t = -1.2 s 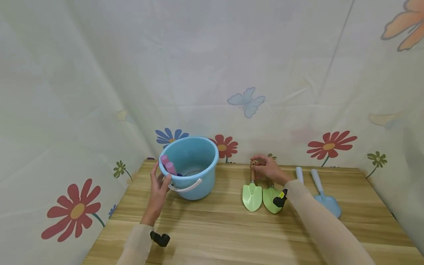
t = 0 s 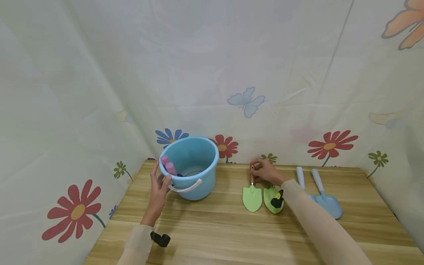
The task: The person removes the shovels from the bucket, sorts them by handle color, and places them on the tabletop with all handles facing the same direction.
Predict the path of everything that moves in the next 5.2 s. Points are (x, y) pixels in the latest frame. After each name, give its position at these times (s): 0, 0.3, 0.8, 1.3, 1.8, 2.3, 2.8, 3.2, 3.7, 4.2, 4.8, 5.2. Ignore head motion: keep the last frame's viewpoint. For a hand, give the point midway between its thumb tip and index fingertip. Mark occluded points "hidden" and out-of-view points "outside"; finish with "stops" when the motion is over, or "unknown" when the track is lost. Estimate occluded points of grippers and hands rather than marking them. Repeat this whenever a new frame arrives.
green shovel with wooden handle: (252, 191) (252, 192) (252, 193) (252, 192) (251, 192) (251, 193) (247, 203) stops
right hand: (245, 168) (246, 168) (246, 168) (246, 168) (246, 168) (247, 167) (251, 161) (247, 158) (239, 152) (232, 148) (214, 148) (203, 147)

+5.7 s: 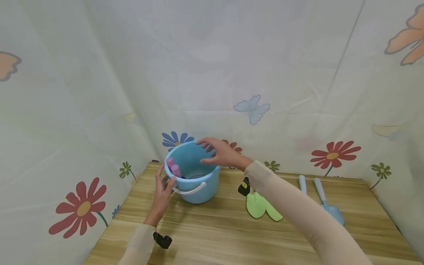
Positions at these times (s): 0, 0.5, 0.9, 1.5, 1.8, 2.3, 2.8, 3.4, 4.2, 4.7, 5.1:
purple shovel with pink handle: (177, 172) (177, 172) (177, 172) (177, 172) (176, 171) (176, 170) (176, 171) (177, 170) (179, 170) (183, 170) (186, 171)
right hand: (195, 152) (182, 158) (176, 162) (173, 165) (171, 166) (171, 168) (170, 169) (171, 168) (174, 164) (178, 159) (180, 155)

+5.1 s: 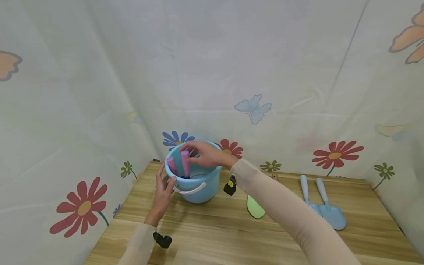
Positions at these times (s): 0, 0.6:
purple shovel with pink handle: (187, 171) (193, 164)
right hand: (181, 155) (187, 143)

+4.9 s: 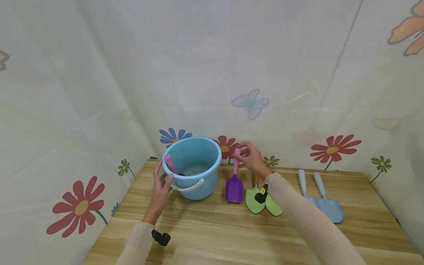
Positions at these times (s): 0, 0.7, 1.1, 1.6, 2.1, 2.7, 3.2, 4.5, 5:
purple shovel with pink handle: (235, 177) (235, 183) (237, 183) (237, 184) stops
right hand: (231, 151) (232, 157) (233, 159) (233, 160) (233, 161) (232, 162) (233, 163) (232, 167) (232, 167)

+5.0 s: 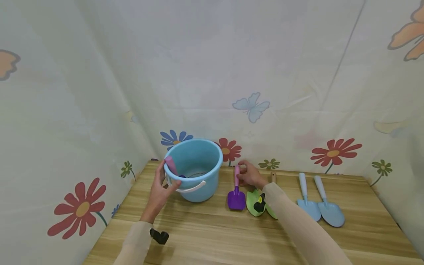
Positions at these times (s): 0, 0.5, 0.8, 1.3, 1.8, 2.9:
light blue bucket with white handle: (194, 172) (191, 171) (188, 172) (185, 172) stops
left hand: (169, 169) (166, 170) (164, 171) (161, 171) stops
right hand: (233, 169) (233, 168) (233, 167) (234, 163) (232, 159) (214, 146)

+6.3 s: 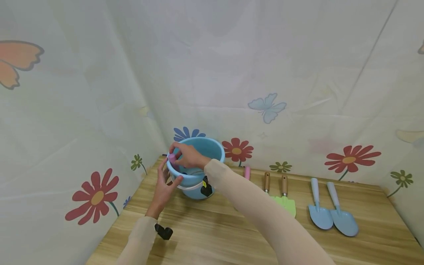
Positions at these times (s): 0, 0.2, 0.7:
right hand: (169, 158) (169, 158) (176, 148)

